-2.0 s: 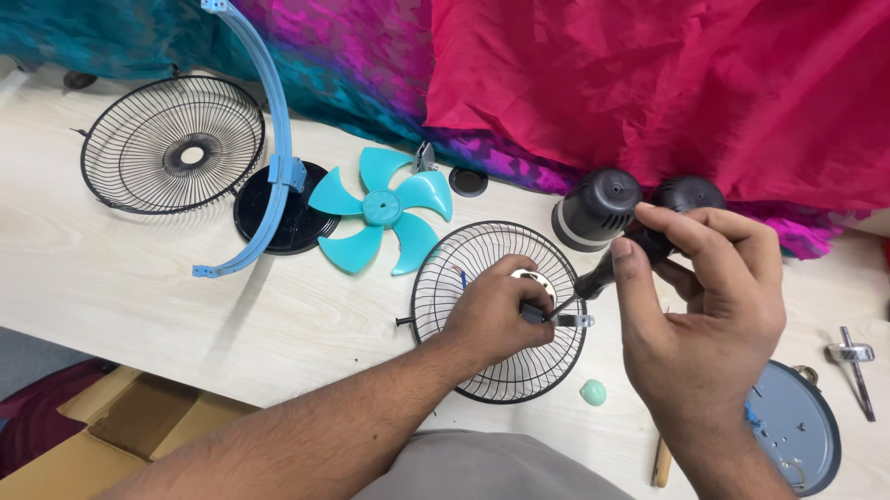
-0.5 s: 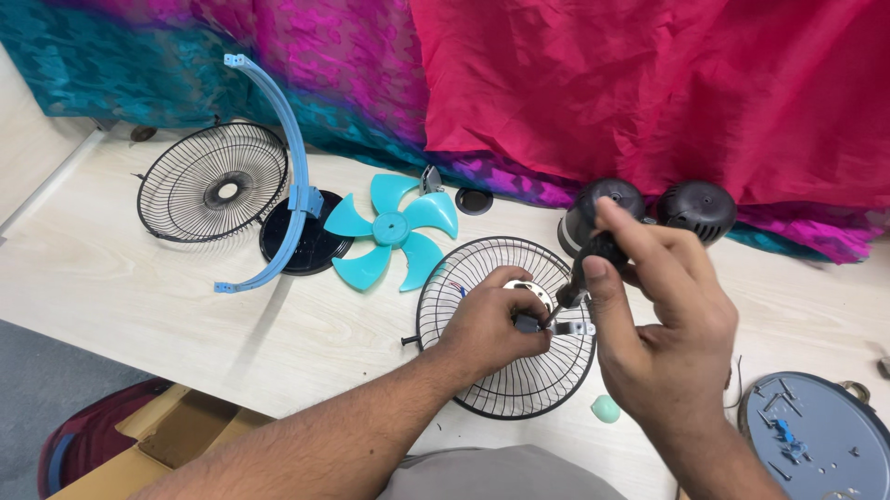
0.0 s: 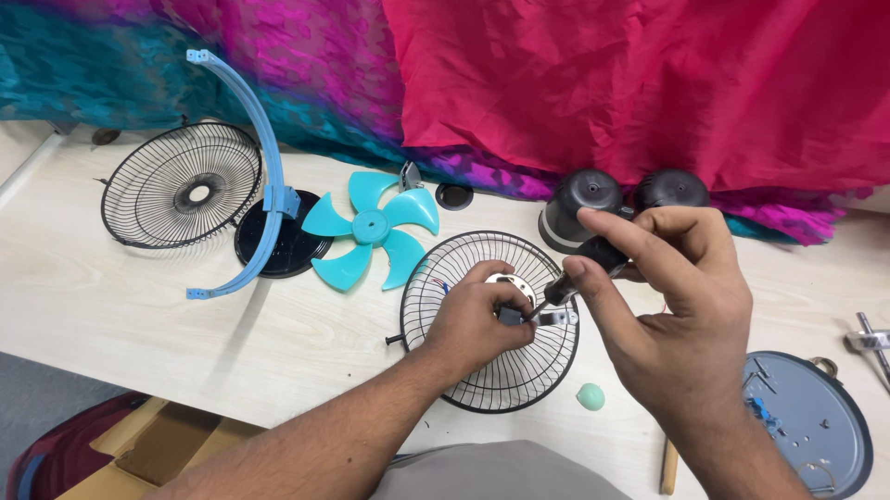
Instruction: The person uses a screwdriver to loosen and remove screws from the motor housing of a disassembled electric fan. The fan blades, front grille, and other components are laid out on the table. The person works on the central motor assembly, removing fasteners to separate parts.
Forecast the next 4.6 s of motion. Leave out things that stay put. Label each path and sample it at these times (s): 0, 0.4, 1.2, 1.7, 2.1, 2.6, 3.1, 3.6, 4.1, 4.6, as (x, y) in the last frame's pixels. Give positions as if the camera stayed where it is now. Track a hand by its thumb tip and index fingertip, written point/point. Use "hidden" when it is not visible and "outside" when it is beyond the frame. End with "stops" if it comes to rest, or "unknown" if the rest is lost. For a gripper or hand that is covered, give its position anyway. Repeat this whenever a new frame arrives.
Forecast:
black-handled screwdriver: (573, 275) (574, 273) (566, 264) (576, 255) (582, 266) (576, 252) (565, 277) (562, 280) (563, 285) (562, 275)
right hand: (569, 266)/(589, 214) (566, 258)/(581, 221) (573, 253)/(572, 206) (582, 247)/(579, 196) (588, 243)/(606, 191) (556, 251)/(575, 200) (566, 242)/(586, 194) (566, 242)/(584, 201) (562, 250)/(582, 221) (548, 250)/(571, 214)

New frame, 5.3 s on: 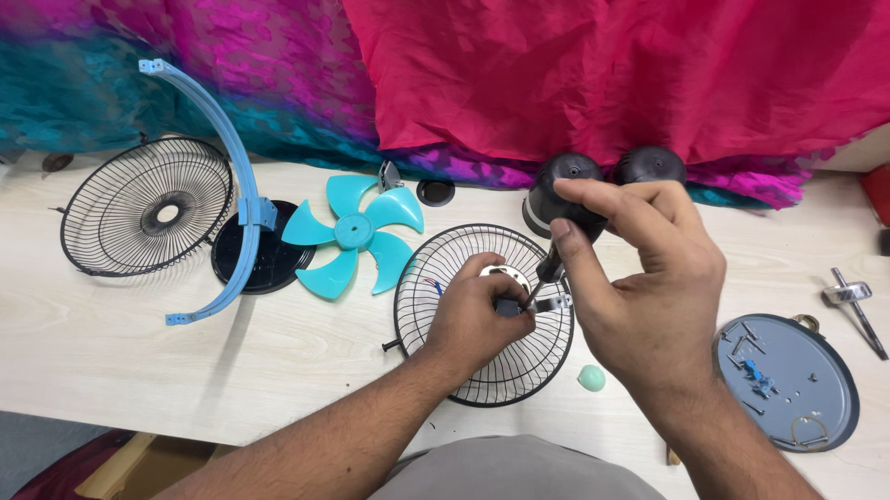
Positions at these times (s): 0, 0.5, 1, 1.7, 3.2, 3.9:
right hand: (562, 226)/(567, 183) (554, 232)/(566, 189) (558, 235)/(572, 195) (579, 247)/(575, 198) (580, 228)/(601, 180) (583, 222)/(592, 179)

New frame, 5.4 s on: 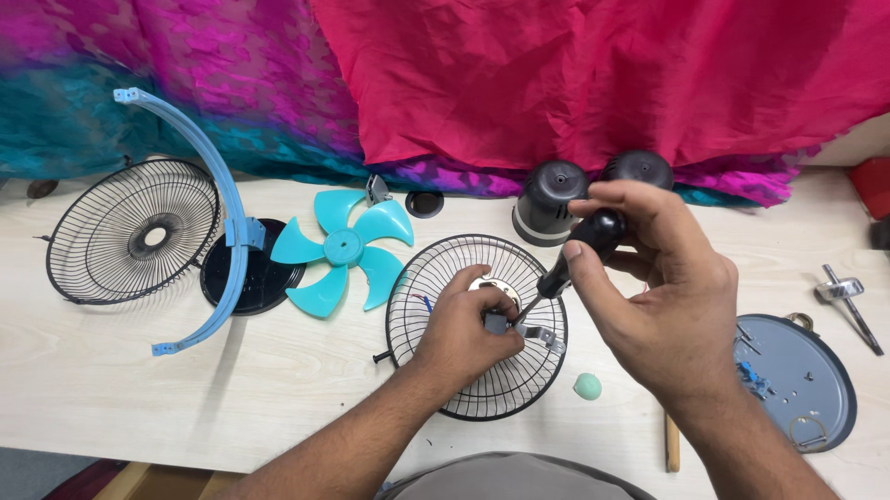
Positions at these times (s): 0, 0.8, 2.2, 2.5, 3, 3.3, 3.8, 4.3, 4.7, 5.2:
black-handled screwdriver: (563, 269) (542, 271) (555, 275) (554, 261) (559, 267) (568, 263) (558, 258) (556, 262) (553, 256) (554, 265)
right hand: (576, 251)/(599, 197) (551, 264)/(548, 216) (567, 280)/(563, 221) (537, 265)/(559, 207) (560, 251)/(575, 204) (553, 263)/(573, 216) (561, 239)/(570, 193) (553, 248)/(568, 204) (562, 239)/(577, 183) (563, 238)/(580, 196)

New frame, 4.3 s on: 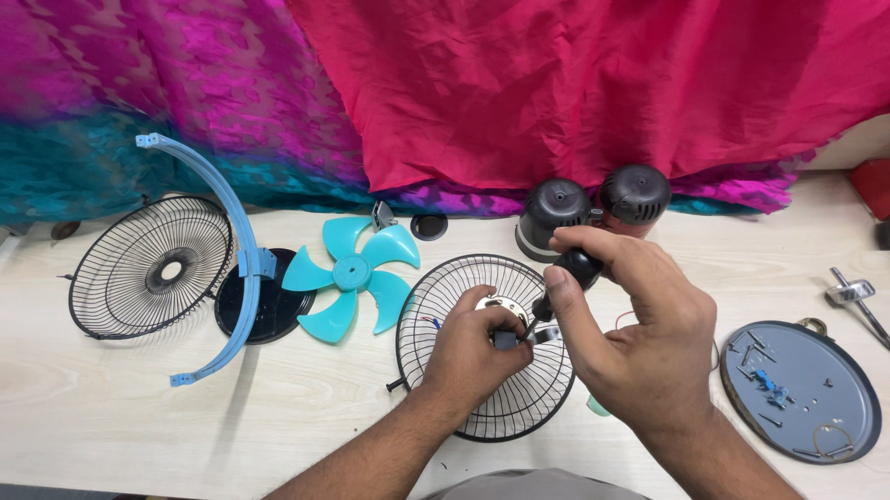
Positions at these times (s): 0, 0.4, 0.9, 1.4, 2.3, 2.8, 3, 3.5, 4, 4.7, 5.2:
black-handled screwdriver: (555, 286) (552, 281) (553, 289) (562, 289) (560, 297) (549, 282) (549, 284) (550, 304) (545, 290) (553, 300) (542, 294)
right hand: (551, 273)/(563, 230) (559, 264)/(569, 210) (561, 262)/(574, 221) (571, 263)/(581, 214) (552, 260)/(567, 229) (532, 283)/(546, 237) (531, 286)/(545, 236) (542, 272)/(563, 247) (536, 288)/(539, 241) (543, 274)/(561, 224) (541, 273)/(550, 218)

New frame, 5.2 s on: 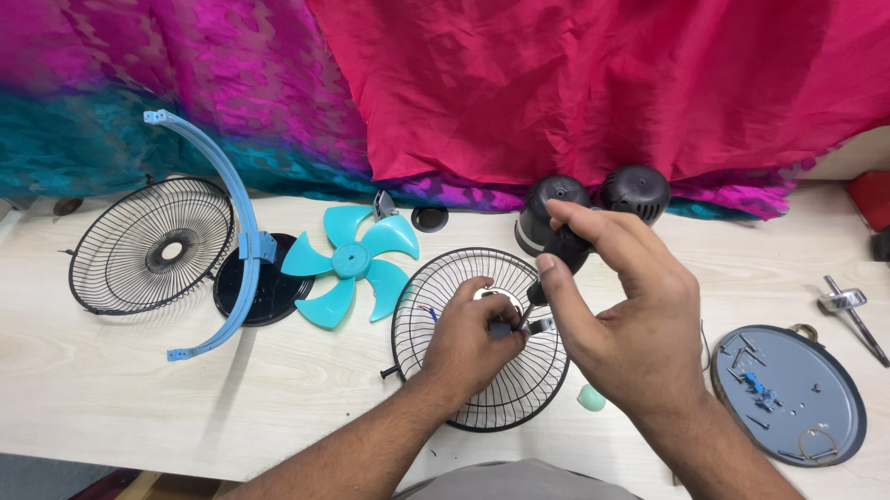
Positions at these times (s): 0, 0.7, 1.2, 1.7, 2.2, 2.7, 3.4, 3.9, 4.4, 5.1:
black-handled screwdriver: (544, 282) (539, 296) (517, 304) (524, 316) (520, 292) (507, 280) (518, 288) (498, 285) (546, 287) (524, 293)
black wire fan grille with motor assembly: (481, 337) (480, 339) (474, 339) (470, 339) (459, 331) (458, 320) (462, 333) (474, 335) (482, 342) (479, 340)
left hand: (522, 341)/(513, 328) (524, 344)/(515, 330) (523, 348)/(513, 332) (522, 348)/(511, 335) (514, 345)/(507, 330) (516, 331)/(506, 317) (511, 350)/(497, 337) (517, 352)/(500, 340) (518, 368)/(508, 348) (515, 360)/(518, 340)
right hand: (543, 261)/(555, 207) (545, 279)/(554, 230) (528, 284)/(524, 229) (530, 291)/(541, 252) (538, 262)/(538, 217) (521, 261)/(513, 206) (529, 258)/(529, 217) (504, 269)/(493, 232) (557, 249)/(566, 219) (518, 284)/(540, 241)

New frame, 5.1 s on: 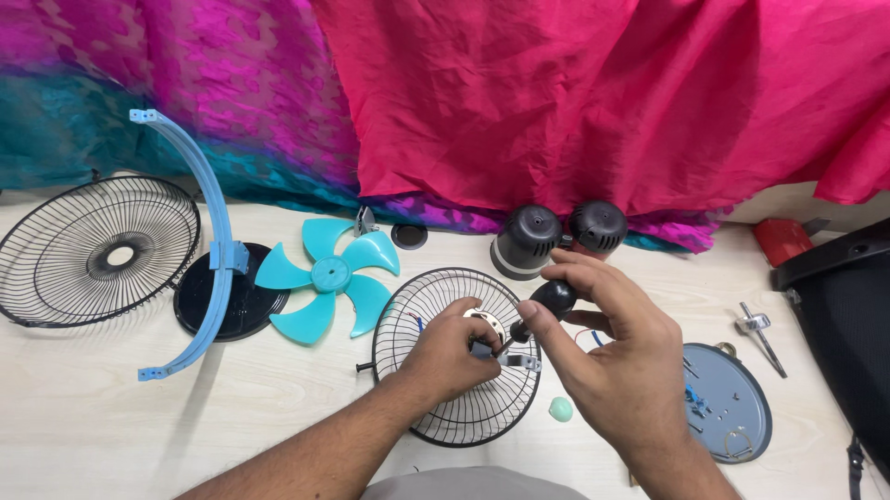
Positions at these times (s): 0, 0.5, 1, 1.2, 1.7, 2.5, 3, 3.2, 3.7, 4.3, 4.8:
black-handled screwdriver: (533, 317) (536, 313) (542, 311) (544, 312) (545, 312) (544, 311) (548, 307) (546, 310) stops
left hand: (491, 373)/(494, 355) (496, 370)/(493, 352) (499, 367)/(496, 349) (501, 366)/(497, 349) (503, 366)/(497, 350) (504, 365)/(498, 350) stops
right hand: (529, 309)/(546, 273) (548, 298)/(549, 249) (558, 290)/(558, 254) (565, 293)/(562, 251) (565, 297)/(555, 256) (544, 296)/(551, 257) (567, 283)/(563, 241) (545, 289)/(558, 251) (556, 293)/(555, 246) (561, 291)/(554, 249) (539, 299)/(549, 258)

